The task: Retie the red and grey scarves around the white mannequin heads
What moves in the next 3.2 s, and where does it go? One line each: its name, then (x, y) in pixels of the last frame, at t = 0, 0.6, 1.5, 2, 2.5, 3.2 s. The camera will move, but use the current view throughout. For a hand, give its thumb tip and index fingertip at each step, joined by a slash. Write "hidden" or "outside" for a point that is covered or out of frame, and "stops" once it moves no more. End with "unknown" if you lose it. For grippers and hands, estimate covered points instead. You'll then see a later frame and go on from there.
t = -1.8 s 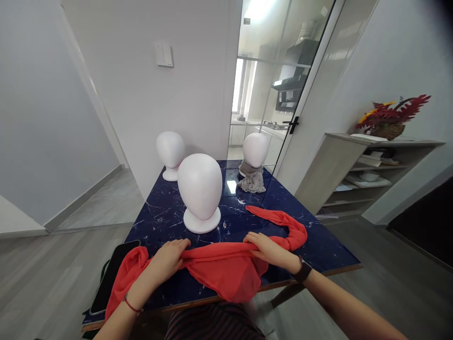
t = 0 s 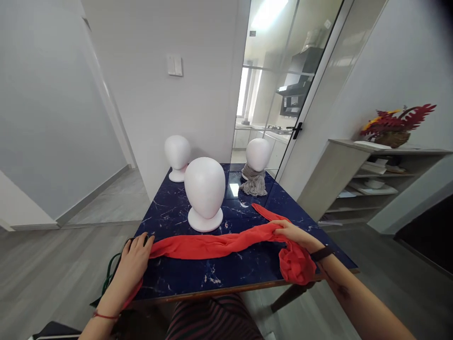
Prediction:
coral-red scarf: (219, 246) (255, 240) (220, 242) (233, 209) (242, 189) (227, 240)
left hand: (147, 250)/(157, 237) (219, 277)/(224, 272) (183, 250)/(178, 261) unknown
right hand: (273, 233)/(264, 229) (294, 212)/(291, 216) (268, 234)/(254, 238) unknown

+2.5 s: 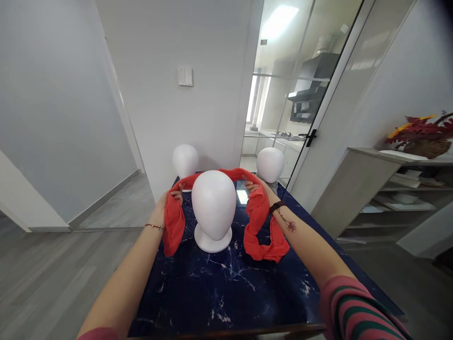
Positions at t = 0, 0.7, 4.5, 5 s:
coral-red scarf: (255, 206) (238, 266) (222, 263) (195, 231)
left hand: (178, 190)/(180, 182) (207, 244)/(207, 242) unknown
right hand: (248, 178)/(250, 187) (229, 236)/(226, 235) (277, 291)/(255, 270) (197, 165)/(199, 165)

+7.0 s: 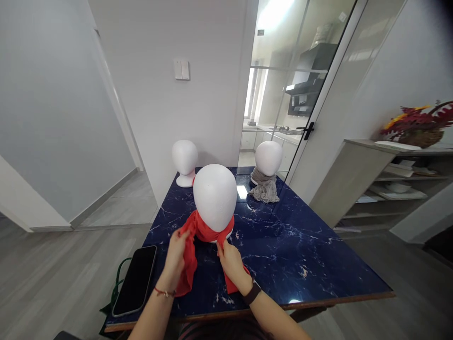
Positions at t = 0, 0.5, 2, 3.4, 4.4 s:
coral-red scarf: (207, 234) (212, 240) (218, 251) (214, 237) (216, 239)
left hand: (192, 228)/(190, 225) (211, 244)/(206, 240) (218, 253)/(209, 247) (216, 245)/(219, 249) (215, 246)/(219, 250)
right hand: (221, 242)/(219, 246) (220, 245)/(218, 243) (233, 275)/(230, 269) (224, 243)/(222, 244) (220, 249)/(218, 240)

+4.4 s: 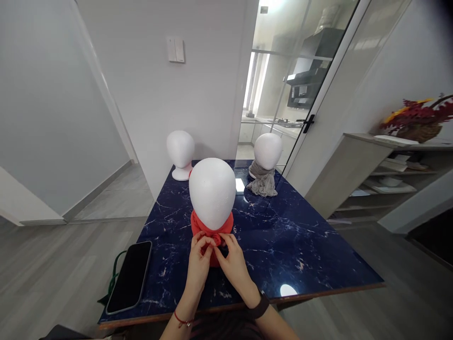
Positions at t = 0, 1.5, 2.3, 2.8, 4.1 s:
coral-red scarf: (212, 235) (206, 239) (211, 241) (212, 250) (296, 208)
left hand: (212, 242)/(216, 246) (190, 250)/(188, 245) (210, 241)/(207, 239) (202, 248)/(205, 248) (184, 231)/(183, 222)
right hand: (217, 245)/(215, 236) (231, 223)/(230, 229) (212, 269)/(208, 267) (224, 245)/(229, 234) (242, 220)/(241, 215)

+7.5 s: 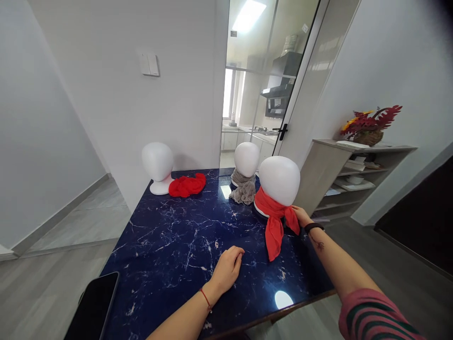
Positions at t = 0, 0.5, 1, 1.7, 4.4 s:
bright red scarf: (187, 185) (187, 185) (187, 185) (186, 189) (226, 227)
left hand: (241, 254)/(247, 256) (221, 238)/(222, 238) (164, 214)/(163, 210) (163, 189)/(151, 183) unknown
right hand: (288, 206)/(288, 206) (239, 220)/(238, 218) (200, 239)/(197, 238) (191, 200)/(192, 196) (253, 189)/(253, 177)

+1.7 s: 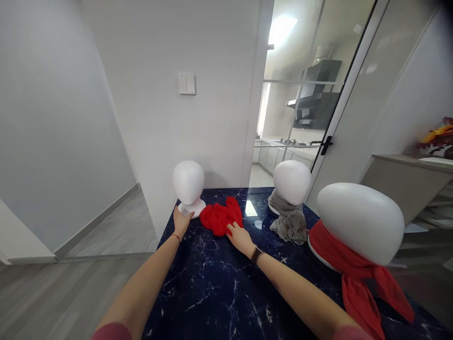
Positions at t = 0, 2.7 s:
bright red scarf: (221, 217) outside
right hand: (225, 230)/(225, 224) (416, 285)/(390, 248)

